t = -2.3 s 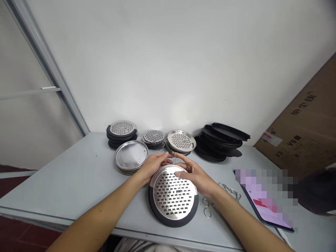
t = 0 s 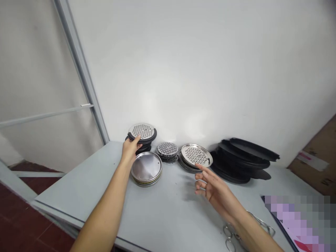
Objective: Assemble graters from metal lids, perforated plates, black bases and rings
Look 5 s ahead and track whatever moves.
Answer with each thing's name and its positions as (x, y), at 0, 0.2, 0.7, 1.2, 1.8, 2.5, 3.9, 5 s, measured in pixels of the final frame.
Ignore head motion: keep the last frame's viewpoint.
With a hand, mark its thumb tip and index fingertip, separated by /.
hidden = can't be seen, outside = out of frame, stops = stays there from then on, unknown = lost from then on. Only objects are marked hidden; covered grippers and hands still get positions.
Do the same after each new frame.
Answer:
round shiny metal lid: (146, 166) (146, 166) (146, 166) (146, 166) (146, 166) (146, 166) (187, 188) (188, 210)
left hand: (141, 135)/(140, 135) (134, 134)/(134, 135) (133, 137)/(127, 133) (145, 146)/(135, 136) (144, 144)/(132, 135) (141, 149)/(138, 152) (172, 168)/(174, 168) (184, 185)/(185, 184)
right hand: (204, 172)/(197, 165) (202, 173)/(196, 165) (201, 174)/(194, 167) (200, 174)/(193, 170) (200, 175)/(192, 171) (197, 175)/(191, 173) (200, 171)/(196, 179) (197, 187)/(192, 185)

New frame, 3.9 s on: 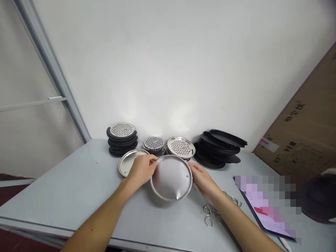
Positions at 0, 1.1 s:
round shiny metal lid: (171, 178) (173, 198)
left hand: (157, 161)/(160, 161) (169, 176)/(170, 175)
right hand: (184, 161)/(179, 169) (181, 176)/(176, 175)

